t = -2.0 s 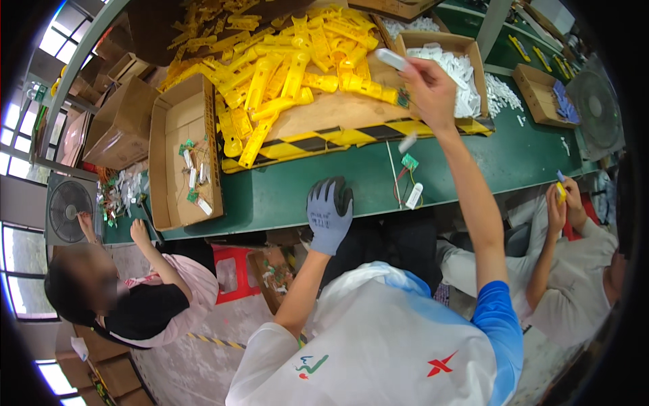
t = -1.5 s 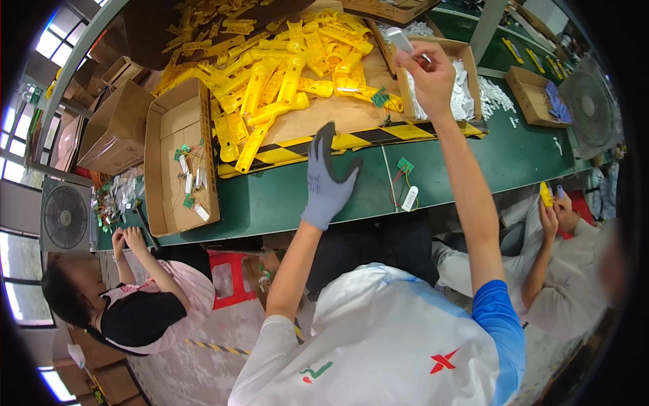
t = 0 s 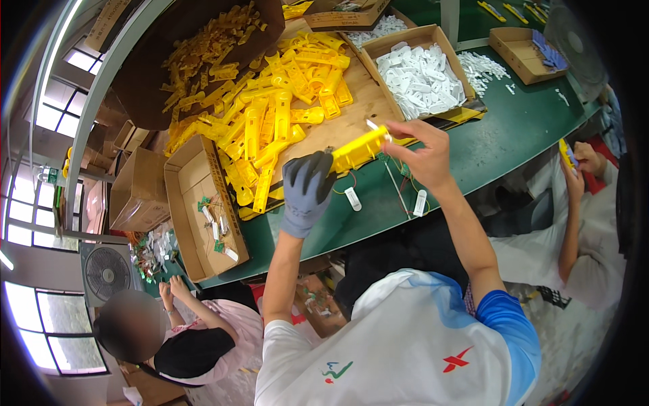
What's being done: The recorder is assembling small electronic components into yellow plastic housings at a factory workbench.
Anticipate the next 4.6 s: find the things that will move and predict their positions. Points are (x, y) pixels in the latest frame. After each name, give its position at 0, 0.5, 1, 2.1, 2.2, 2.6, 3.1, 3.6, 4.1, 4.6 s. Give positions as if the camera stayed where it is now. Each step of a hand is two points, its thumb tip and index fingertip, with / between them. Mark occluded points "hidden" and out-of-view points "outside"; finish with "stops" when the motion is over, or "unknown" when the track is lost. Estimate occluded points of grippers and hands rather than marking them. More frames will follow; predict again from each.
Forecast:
yellow plastic housing: (355, 151) (359, 178) (328, 171) (345, 210) (348, 213) (359, 215) (361, 216) (363, 216) (364, 217) (362, 224)
green circuit board wired to a white battery: (398, 162) (416, 215) (394, 223) (359, 203) (360, 206) (355, 205) (361, 206) (361, 203) (359, 205) (359, 216)
left hand: (330, 177)/(331, 158) (328, 191)/(331, 161) (342, 167)/(335, 150) (363, 207)/(358, 199) (365, 208)/(360, 202) (340, 198)/(356, 196) (342, 199)/(362, 198) (351, 203)/(365, 199) (357, 209)/(365, 201) (361, 215)/(359, 207)
right hand: (392, 139)/(393, 122) (394, 189)/(373, 174) (382, 199)/(376, 175) (377, 201)/(374, 197) (379, 203)/(377, 199) (374, 203)/(372, 198) (378, 201)/(374, 197) (380, 199)/(378, 196) (375, 205)/(377, 203) (379, 203)/(384, 206)

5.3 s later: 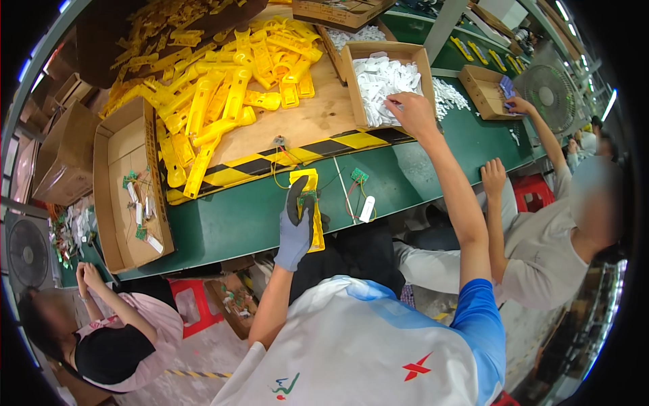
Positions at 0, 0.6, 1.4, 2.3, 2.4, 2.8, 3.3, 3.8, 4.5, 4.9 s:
yellow plastic housing: (309, 210) (299, 207) (292, 211) (300, 208) (302, 210) (409, 163) (514, 182) stops
yellow plastic housing: (200, 168) (200, 168) (200, 168) (200, 168) (200, 168) (200, 168) (200, 168) (199, 162) (254, 211) (281, 227)
green circuit board wired to a white battery: (307, 197) (302, 199) (294, 199) (302, 199) (328, 190) (410, 160) (458, 155) (458, 155) hidden hidden
green circuit board wired to a white battery: (282, 160) (282, 160) (282, 160) (282, 160) (282, 160) (282, 160) (305, 206) (324, 269) (284, 247) (313, 233)
small white plastic piece: (393, 104) (323, 202) (322, 193) (324, 198) (325, 199) hidden hidden hidden hidden hidden
left hand: (311, 199)/(305, 181) (311, 210)/(302, 186) (315, 205)/(308, 188) (320, 208)/(314, 193) (323, 210)/(318, 194) (340, 226)/(325, 189) (311, 256)/(314, 237) (212, 173)/(192, 157) (257, 212)/(256, 202) (284, 225)/(268, 211)
right hand: (390, 103)/(392, 98) (326, 201)/(324, 196) (322, 204)/(322, 186) (326, 210)/(321, 190) (328, 217)/(325, 191) (414, 182)/(421, 156) (366, 203)/(368, 174) (329, 268)/(325, 272) (286, 246)/(293, 249) (309, 228)/(317, 231)

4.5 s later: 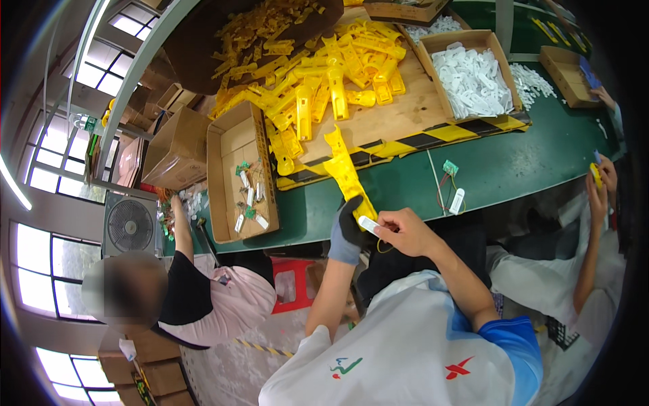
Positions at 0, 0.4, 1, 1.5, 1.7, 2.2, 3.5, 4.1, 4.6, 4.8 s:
yellow plastic housing: (355, 199) (377, 213) (369, 202) (340, 182) (337, 184) (391, 200) stops
green circuit board wired to a white battery: (375, 230) (404, 220) (413, 209) (431, 229) (434, 220) (396, 193) (394, 192) stops
small white plastic piece: hidden hidden hidden hidden hidden hidden hidden hidden (482, 96) (426, 194)
left hand: (357, 199)/(358, 191) (379, 212)/(366, 198) (389, 207)/(384, 187) (358, 190)/(335, 180) (353, 192)/(331, 182) (394, 204)/(386, 187) (392, 200)/(394, 196) (393, 194)/(395, 190) (395, 192)/(391, 180) (396, 194)/(392, 182)
right hand: (377, 230)/(385, 233) (401, 215)/(408, 219) (408, 205)/(418, 198) (422, 247)/(423, 223) (435, 235)/(430, 210) (402, 189)/(407, 198) (399, 192)/(405, 191) (468, 134)/(467, 132) (479, 109)/(479, 106) (430, 189)/(429, 186)

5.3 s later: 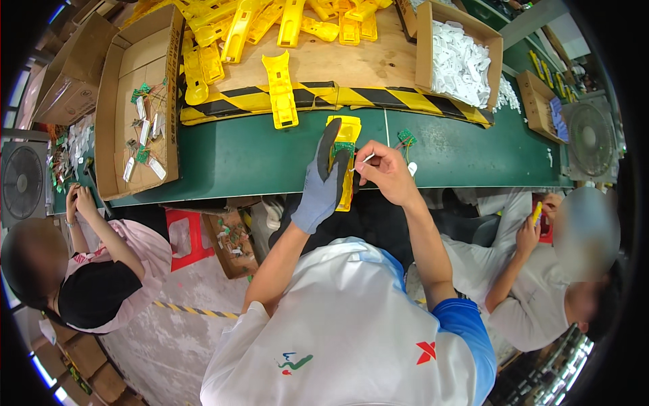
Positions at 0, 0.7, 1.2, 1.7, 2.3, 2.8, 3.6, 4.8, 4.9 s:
yellow plastic housing: (344, 163) (346, 164) (344, 164) (353, 168) (488, 147) (541, 206) stops
yellow plastic housing: (281, 91) (281, 91) (281, 91) (281, 91) (277, 82) (302, 142) (319, 149) (326, 150) (327, 149)
green circuit board wired to a white battery: (344, 149) (347, 152) (351, 152) (360, 166) (498, 143) (515, 157) (515, 157) hidden hidden
green circuit board wired to a white battery: (407, 151) (407, 151) (407, 151) (407, 151) (407, 151) (408, 161) (455, 196) (393, 190) (385, 189)
left hand: (345, 154)/(337, 128) (351, 161)/(347, 142) (346, 167)/(345, 147) (356, 169)/(356, 147) (289, 115)/(260, 81) (311, 156)/(303, 142) (337, 159)/(324, 141) (350, 158)/(336, 141) (348, 157)/(336, 142)
right hand: (358, 167)/(359, 164) (360, 169)/(358, 142) (359, 169)/(357, 146) (363, 177)/(366, 146) (485, 145)/(501, 137) (398, 192)/(408, 177) (461, 203)/(458, 188) (384, 182)/(389, 171) (395, 180)/(399, 174)

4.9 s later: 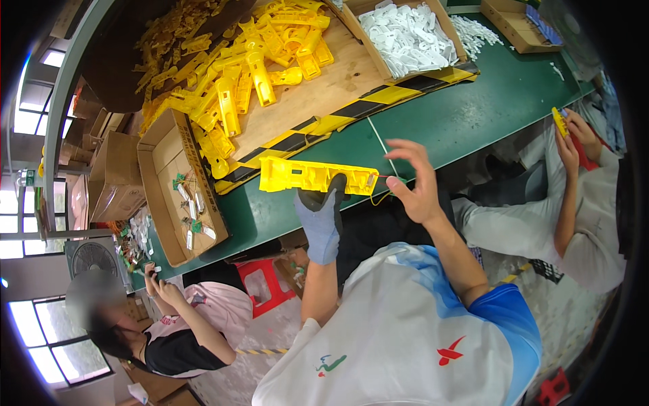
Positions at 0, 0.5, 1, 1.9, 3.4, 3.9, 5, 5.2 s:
yellow plastic housing: (319, 177) (283, 178) (326, 173) (332, 176) (325, 179) (329, 185) (351, 157) (354, 156)
green circuit board wired to a white battery: (385, 189) (389, 185) (341, 168) (344, 168) (322, 167) (323, 173) (351, 146) (354, 146)
left hand: (337, 176)/(325, 168) (308, 178)/(281, 174) (332, 176)/(319, 153) (342, 176)/(331, 161) (319, 172)/(325, 166) (326, 179)/(335, 171) (350, 156)/(345, 140) (353, 157)/(346, 140)
right hand: (388, 177)/(391, 170) (393, 199)/(386, 180) (339, 151)/(354, 171) (353, 166)/(349, 161) (334, 167)/(337, 167) (338, 171)/(341, 171) (365, 149)/(365, 145) (366, 149)/(370, 147)

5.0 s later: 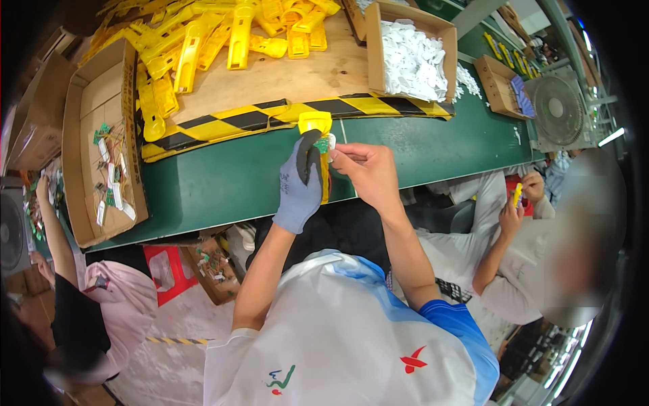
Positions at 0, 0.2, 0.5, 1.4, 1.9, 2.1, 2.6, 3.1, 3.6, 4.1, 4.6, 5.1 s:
yellow plastic housing: (318, 157) (320, 157) (314, 157) (318, 158) (318, 160) (312, 157) (464, 142) (511, 193) stops
green circuit board wired to a white battery: (321, 145) (324, 146) (319, 144) (326, 144) (321, 148) (313, 144) (464, 140) (568, 190) (568, 190) hidden hidden hidden
long shallow cardboard box: (103, 147) (103, 147) (103, 147) (103, 147) (103, 147) (103, 147) (103, 147) (118, 140) (284, 137) (214, 75) (89, 84) (64, 184)
bunch of wired circuit boards and batteries: (112, 175) (112, 175) (112, 175) (112, 175) (112, 175) (112, 175) (112, 175) (121, 173) (216, 188) (222, 166) (230, 141) (230, 141)
left hand: (314, 155)/(314, 137) (318, 157)/(316, 137) (320, 155)/(316, 137) (323, 152)/(317, 140) (319, 154)/(317, 141) (317, 158)/(312, 139) (171, 211)/(139, 203) (141, 254)/(130, 252) (140, 226)/(134, 210) (87, 126)/(101, 106) (94, 176)/(92, 167) (117, 245)/(113, 250)
right hand: (335, 153)/(333, 148) (336, 153)/(337, 151) (334, 153)/(332, 146) (331, 160)/(328, 139) (331, 159)/(329, 136) (324, 174)/(327, 134) (455, 153)/(471, 137) (533, 253)/(454, 254) unknown

